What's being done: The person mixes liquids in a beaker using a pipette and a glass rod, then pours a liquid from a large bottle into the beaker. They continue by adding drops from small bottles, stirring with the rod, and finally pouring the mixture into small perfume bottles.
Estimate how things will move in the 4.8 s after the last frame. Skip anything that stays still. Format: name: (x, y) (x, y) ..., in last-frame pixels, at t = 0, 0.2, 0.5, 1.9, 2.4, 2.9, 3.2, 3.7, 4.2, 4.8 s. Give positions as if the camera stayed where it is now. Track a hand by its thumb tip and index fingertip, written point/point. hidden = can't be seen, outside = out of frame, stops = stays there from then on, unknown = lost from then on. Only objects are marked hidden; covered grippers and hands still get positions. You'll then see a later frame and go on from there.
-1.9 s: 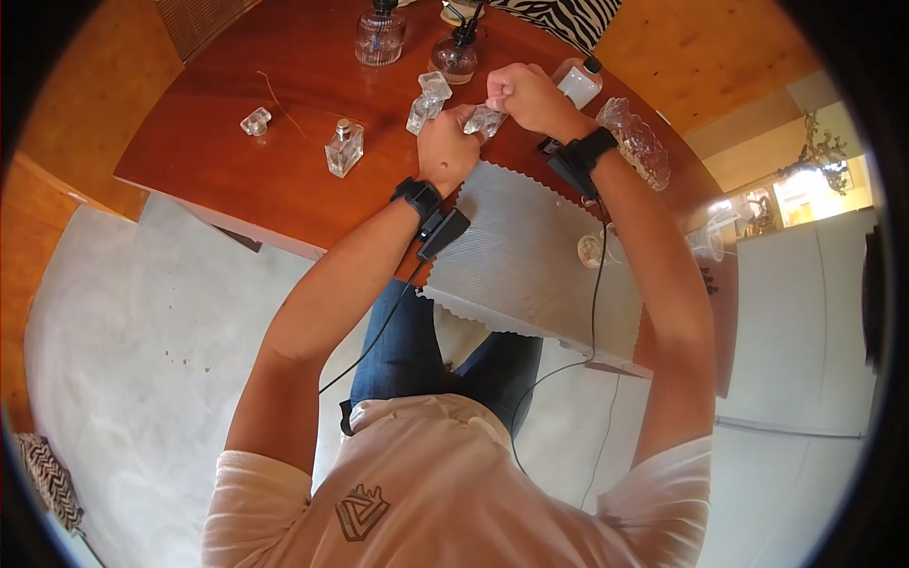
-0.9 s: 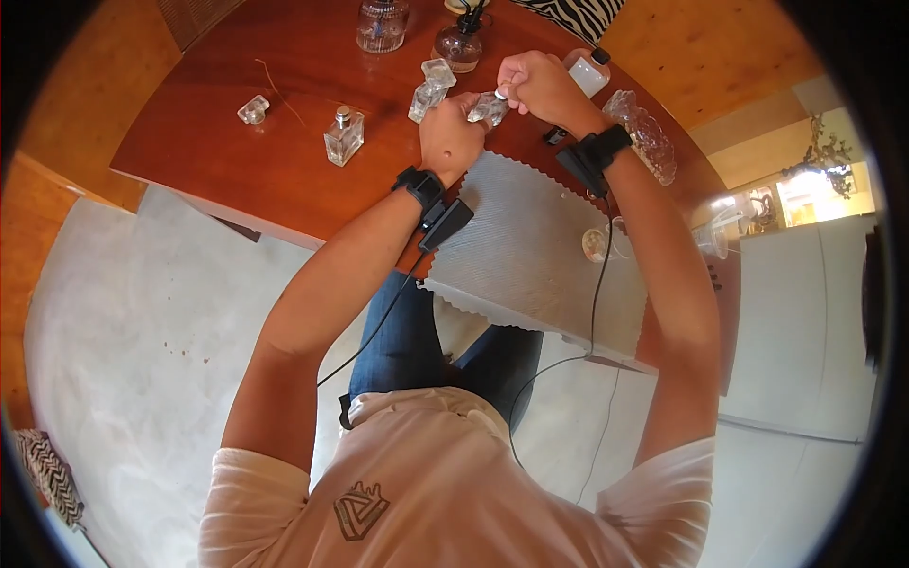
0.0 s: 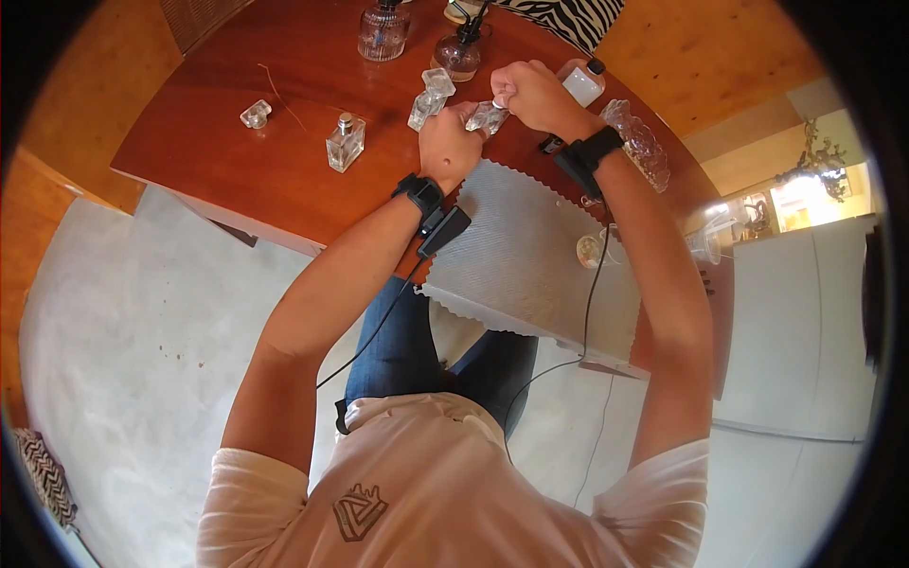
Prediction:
right hand: (500, 91)/(508, 91) (490, 86)/(515, 89) (491, 92)/(512, 96) (497, 94)/(510, 94) (500, 98)/(510, 95) (485, 91)/(514, 93) (499, 85)/(516, 85) (493, 90)/(506, 90) (533, 86)/(542, 76) (656, 325)/(646, 325)

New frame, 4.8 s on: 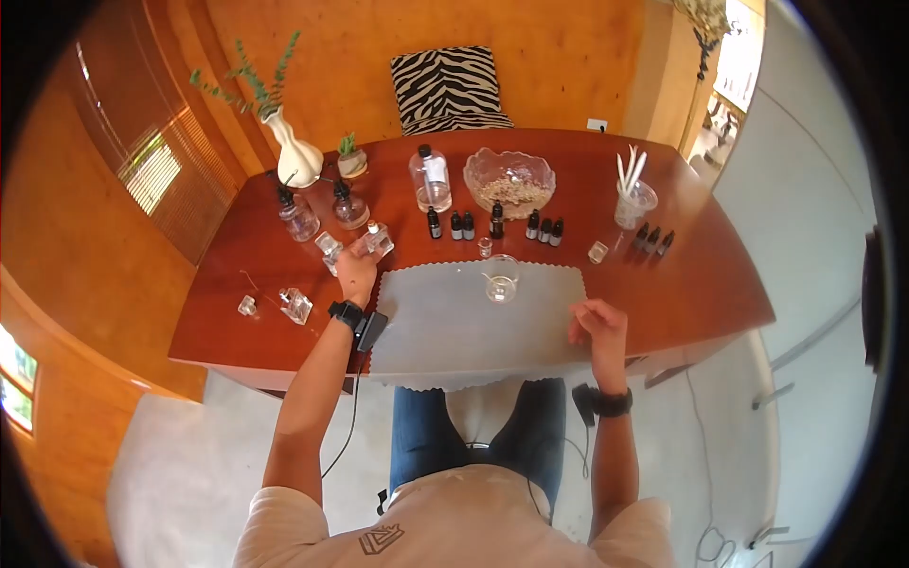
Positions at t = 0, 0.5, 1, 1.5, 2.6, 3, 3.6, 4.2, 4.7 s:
small dark dropper bottle: (665, 244) (665, 244) (665, 244) (665, 244) (665, 244) (665, 244) (660, 235) (434, 296) (435, 311)
left hand: (380, 246)/(376, 232) (380, 250)/(374, 235) (380, 258)/(355, 234) (471, 293)/(478, 243) (484, 299)/(486, 260) (479, 300)/(487, 259) (464, 296)/(480, 252) (442, 313)/(441, 284) (445, 327)/(443, 308)
right hand: (580, 308)/(572, 315) (573, 310)/(569, 309) (572, 311)/(570, 311) (556, 312)/(552, 299) (537, 300)/(530, 277) (674, 245)/(670, 227) (650, 237)/(649, 238) (427, 305)/(433, 291) (435, 309)/(443, 306)

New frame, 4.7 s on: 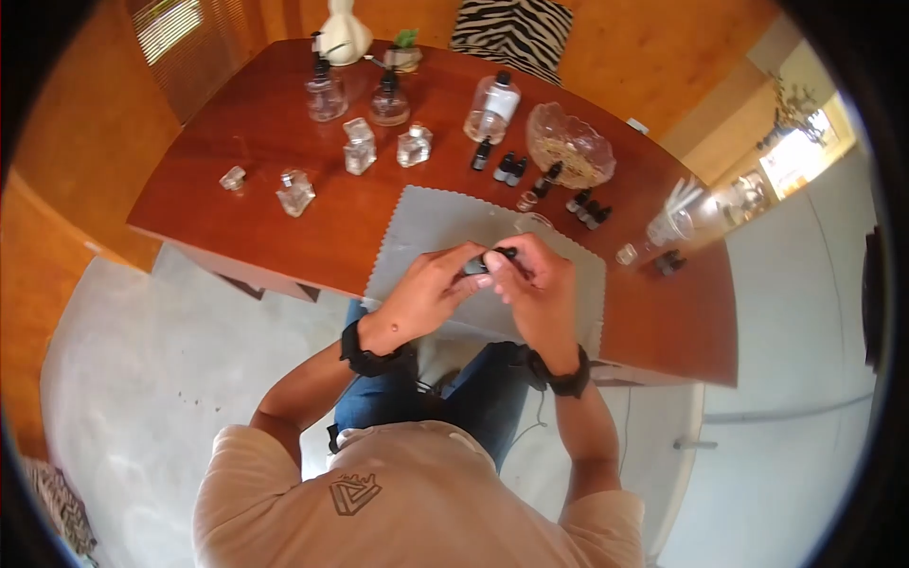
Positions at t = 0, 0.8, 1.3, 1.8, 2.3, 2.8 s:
small dark dropper bottle: (489, 261) (687, 281) (683, 282) stops
left hand: (487, 281)/(489, 258) (475, 249)/(488, 217) (443, 241)/(455, 215) (422, 239)/(430, 221) (411, 241)/(421, 225) (408, 239)/(421, 225)
right hand: (488, 259)/(495, 258) (696, 277)/(698, 281) (627, 247)/(631, 251) (295, 133)/(333, 130) (399, 99)/(417, 106) (394, 107)/(423, 98)

